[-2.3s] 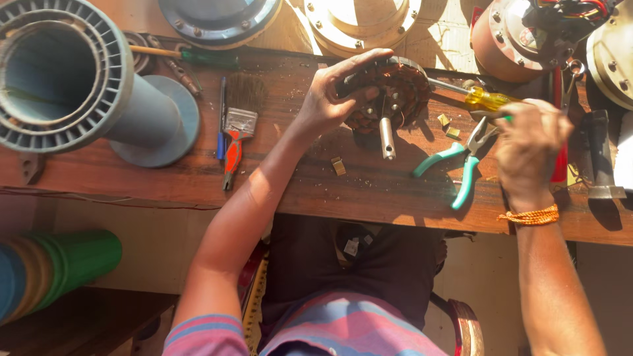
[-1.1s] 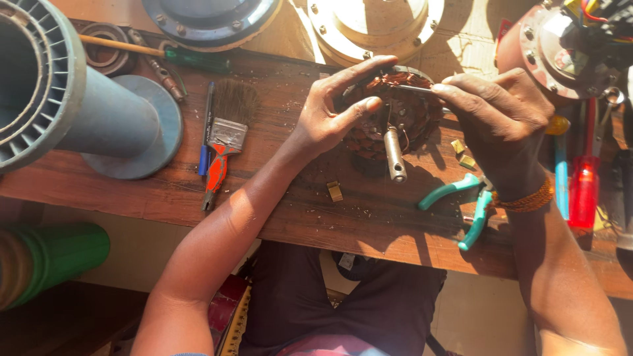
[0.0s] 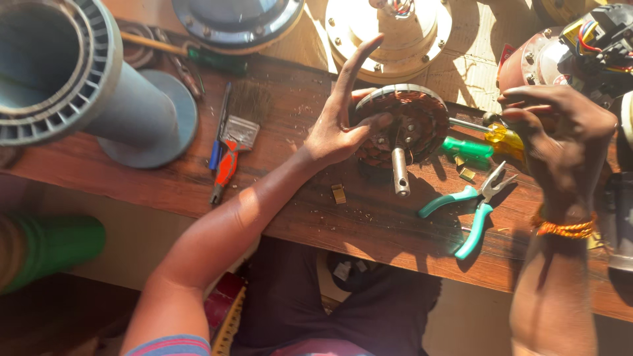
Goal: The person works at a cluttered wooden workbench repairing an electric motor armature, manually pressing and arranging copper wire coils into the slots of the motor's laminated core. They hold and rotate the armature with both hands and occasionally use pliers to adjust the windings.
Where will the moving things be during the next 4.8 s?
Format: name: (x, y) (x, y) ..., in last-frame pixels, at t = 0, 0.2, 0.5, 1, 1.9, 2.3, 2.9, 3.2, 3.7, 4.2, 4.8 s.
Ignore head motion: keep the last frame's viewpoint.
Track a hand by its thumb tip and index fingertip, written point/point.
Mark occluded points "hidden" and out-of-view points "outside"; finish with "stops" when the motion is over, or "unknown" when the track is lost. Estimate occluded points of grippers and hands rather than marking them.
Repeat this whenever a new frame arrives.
motor armature with copper windings and steel shaft: (402, 127) (402, 127) (406, 127) (402, 128) (401, 126) (405, 125) (404, 125) (405, 128) (405, 130) (397, 113) (388, 136)
left hand: (384, 121)/(366, 44) (390, 125)/(373, 48) (398, 126)/(378, 48) (390, 129)/(376, 45) (400, 121)/(376, 44) (402, 119)/(376, 43) (404, 120)/(380, 45) (400, 125)/(384, 48) (395, 132)/(386, 51) (377, 121)/(361, 46) (378, 145)/(396, 75)
right hand: (493, 112)/(505, 97) (432, 135)/(445, 109) (415, 112)/(413, 84) (408, 111)/(411, 74) (417, 98)/(422, 92) (410, 104)/(423, 75) (418, 101)/(416, 99) (425, 109)/(436, 65) (418, 119)/(415, 95) (413, 123)/(419, 116) (446, 104)/(450, 101)

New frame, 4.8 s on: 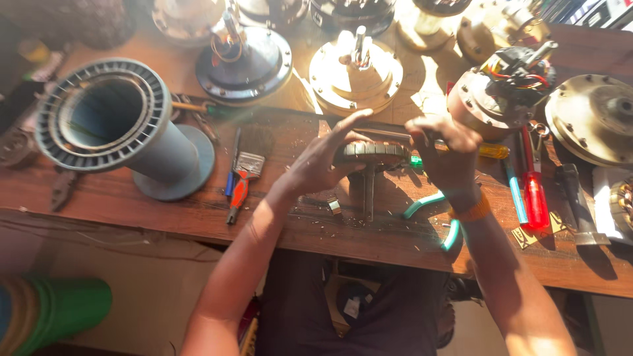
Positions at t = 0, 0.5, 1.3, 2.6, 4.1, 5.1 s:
motor armature with copper windings and steel shaft: (370, 158) (370, 166) (355, 158) (371, 164) (382, 167) (375, 164)
left hand: (364, 168)/(368, 109) (365, 177)/(363, 121) (346, 168)/(347, 120) (371, 174)/(371, 151) (387, 177)/(385, 153) (379, 146)/(387, 145)
right hand: (412, 129)/(414, 127) (450, 180)/(450, 179) (416, 188)/(414, 184) (371, 196)/(365, 189) (417, 156)/(406, 156) (397, 133)/(400, 130)

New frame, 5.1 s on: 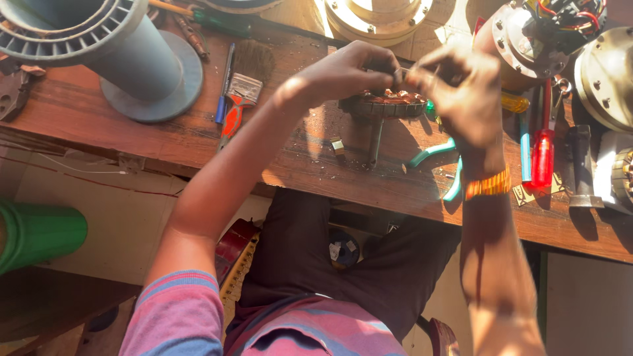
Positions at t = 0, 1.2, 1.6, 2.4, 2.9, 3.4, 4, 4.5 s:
left hand: (390, 86)/(398, 86) (388, 116)/(388, 91) (390, 115)/(386, 94) (404, 85)/(406, 65) (382, 93)/(390, 86) (388, 121)/(393, 90) (394, 119)/(395, 96) (393, 123)/(397, 94)
right hand: (415, 72)/(419, 68) (427, 129)/(429, 123) (433, 96)/(427, 86) (403, 57)/(407, 48) (379, 136)/(379, 131) (415, 125)/(421, 118) (412, 100)/(412, 88) (420, 139)/(422, 132)

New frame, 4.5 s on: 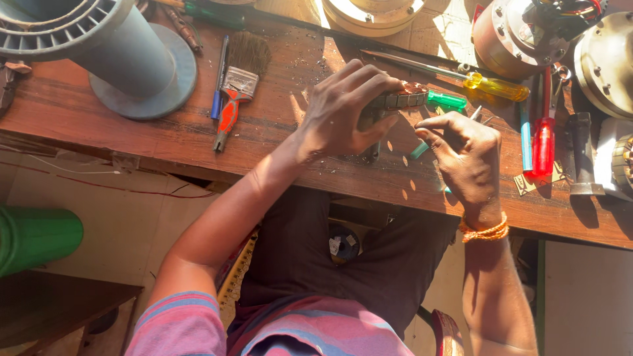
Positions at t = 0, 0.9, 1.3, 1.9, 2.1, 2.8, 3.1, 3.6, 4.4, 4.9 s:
left hand: (393, 115)/(396, 85) (391, 113)/(390, 90) (398, 116)/(393, 88) (396, 113)/(396, 91) (401, 111)/(398, 90) (406, 113)/(396, 90) (411, 70)/(409, 56) (384, 90)/(391, 84) (392, 116)/(399, 87) (396, 119)/(397, 91)
right hand: (420, 131)/(421, 124) (436, 100)/(431, 86) (420, 140)/(415, 128) (418, 91)/(423, 84) (415, 96)/(424, 89) (397, 74)/(403, 69) (403, 62)/(418, 55) (388, 111)/(396, 101) (440, 111)/(445, 104) (418, 74)/(424, 67)

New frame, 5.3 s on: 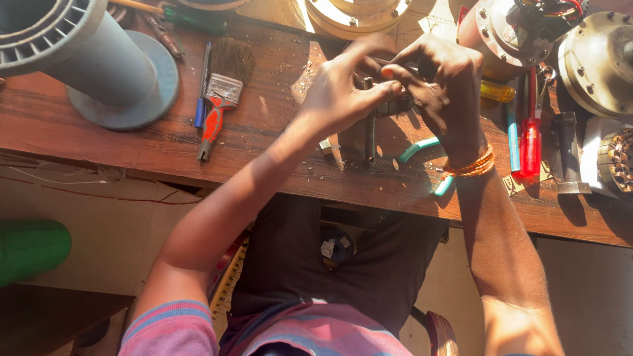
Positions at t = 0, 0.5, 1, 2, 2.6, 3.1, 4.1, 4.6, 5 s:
motor armature with copper windings and steel shaft: (379, 104) (369, 104) (379, 103) (376, 105) (366, 109) (369, 103) (377, 104) stops
left hand: (391, 85)/(381, 46) (364, 93)/(371, 87) (386, 121)/(393, 85) (390, 112)/(381, 85) (369, 97)/(378, 84) (374, 95)/(384, 83) (384, 116)/(381, 95) (391, 122)/(383, 95) (394, 83)/(379, 4)
right hand: (386, 65)/(399, 56) (374, 121)/(386, 110) (395, 131)/(396, 127) (389, 79)/(393, 74) (384, 108)/(393, 95) (374, 125)/(381, 117) (417, 101)/(418, 94) (398, 83)/(395, 79) (387, 69)/(399, 58)

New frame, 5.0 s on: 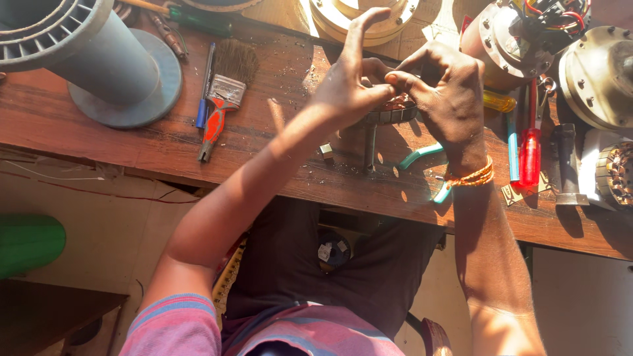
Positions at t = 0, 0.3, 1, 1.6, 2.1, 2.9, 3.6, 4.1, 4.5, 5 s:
motor armature with copper windings and steel shaft: (381, 112) (368, 114) (369, 111) (375, 110) (385, 113) (379, 117) (365, 118) (374, 112) stops
left hand: (396, 90)/(384, 11) (372, 100)/(387, 29) (377, 97)/(392, 76) (380, 95)/(389, 74) (392, 128)/(394, 95) (386, 133)/(384, 104) (370, 102)/(377, 100) (376, 103)/(377, 93) (377, 131)/(384, 97) (383, 128)/(382, 104)
right hand: (389, 75)/(402, 65) (381, 120)/(388, 107) (390, 115)/(396, 108) (388, 134)/(388, 121) (413, 136)/(416, 129) (404, 87)/(405, 83) (381, 112)/(391, 98) (370, 146)/(368, 143) (404, 142)/(409, 134) (401, 95)/(404, 92)

